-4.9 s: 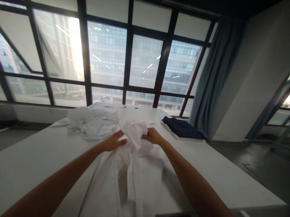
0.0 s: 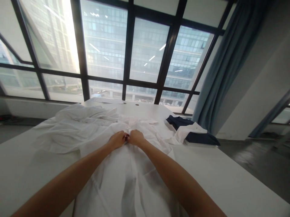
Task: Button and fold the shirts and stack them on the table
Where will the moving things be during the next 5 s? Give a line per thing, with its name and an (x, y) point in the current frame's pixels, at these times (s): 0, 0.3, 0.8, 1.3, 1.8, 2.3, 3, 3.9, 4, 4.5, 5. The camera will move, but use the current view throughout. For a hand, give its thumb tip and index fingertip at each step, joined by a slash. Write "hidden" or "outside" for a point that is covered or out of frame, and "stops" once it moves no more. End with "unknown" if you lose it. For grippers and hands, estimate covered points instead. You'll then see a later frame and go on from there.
white button-up shirt: (127, 168) (129, 166) (130, 168) (130, 168) (128, 169) (129, 164) (130, 175) (129, 174) (129, 173) (129, 174) (130, 153)
left hand: (126, 137)/(130, 137) (129, 136)/(130, 135) (129, 136)/(129, 138) (129, 137)/(130, 139) (131, 139)/(132, 140) (127, 129)/(129, 126) (130, 147)/(130, 149) (131, 148)/(130, 149) (131, 148)/(130, 150) (131, 149)/(131, 152) (120, 139)/(122, 140)
right hand: (128, 138)/(131, 136) (132, 136)/(132, 137) (132, 135)/(133, 138) (133, 135)/(132, 138) (134, 138)/(134, 138) (131, 135)/(136, 134) (134, 147)/(134, 148) (135, 146)/(133, 148) (135, 146)/(133, 148) (134, 147)/(134, 150) (147, 139)/(147, 140)

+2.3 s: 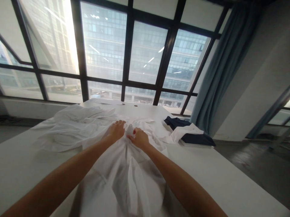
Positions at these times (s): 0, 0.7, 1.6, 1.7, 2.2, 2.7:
white button-up shirt: (126, 164) (127, 175) (126, 173) (126, 173) (126, 173) (128, 153)
left hand: (125, 129)/(127, 127) (127, 147)/(128, 149) (128, 148)/(128, 149) (128, 148)/(128, 150) (128, 149)/(128, 151) (117, 139)/(119, 140)
right hand: (129, 135)/(133, 134) (131, 147)/(131, 148) (132, 146)/(130, 148) (132, 146)/(130, 148) (131, 147)/(131, 150) (144, 139)/(144, 140)

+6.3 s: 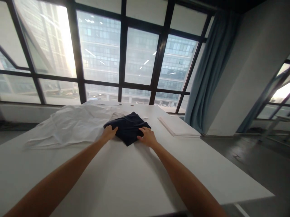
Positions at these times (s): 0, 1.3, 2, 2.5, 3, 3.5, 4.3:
navy button-up shirt: (128, 127) (133, 158) (132, 162) (131, 166) (127, 158) (125, 152) (125, 150)
right hand: (138, 136)/(138, 130) (149, 136)/(149, 132) (174, 126)/(178, 120) (146, 142)/(145, 137) (148, 133)/(150, 128) (134, 124)/(138, 126) (138, 120)/(140, 120)

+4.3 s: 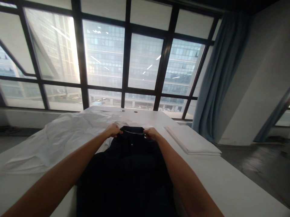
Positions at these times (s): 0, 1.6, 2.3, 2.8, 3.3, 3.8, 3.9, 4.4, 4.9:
navy button-up shirt: (127, 172) (129, 165) (128, 181) (127, 173) (127, 170) (128, 173) (127, 175) (127, 172) (127, 171)
left hand: (123, 134)/(120, 132) (129, 121)/(127, 113) (122, 156)/(123, 151) (124, 147)/(124, 149) (130, 142)/(130, 143) (128, 143)/(129, 144) (131, 142)/(132, 143) (128, 148)/(124, 151) (126, 141)/(126, 141)
right hand: (143, 133)/(145, 133) (135, 120)/(137, 114) (127, 156)/(133, 155) (126, 145)/(131, 145) (132, 142)/(131, 144) (132, 144)/(132, 145) (132, 144)/(133, 147) (141, 153)/(144, 154) (129, 145)/(131, 145)

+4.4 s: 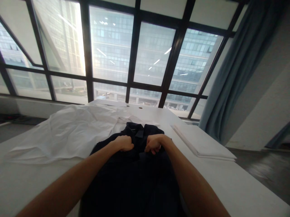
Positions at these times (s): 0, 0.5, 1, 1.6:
left hand: (133, 144)/(128, 147) (131, 137)/(131, 137) (134, 140)/(136, 140) (134, 141)/(135, 142)
right hand: (146, 151)/(151, 152) (134, 141)/(136, 141) (135, 136)/(138, 142) (134, 138)/(140, 143)

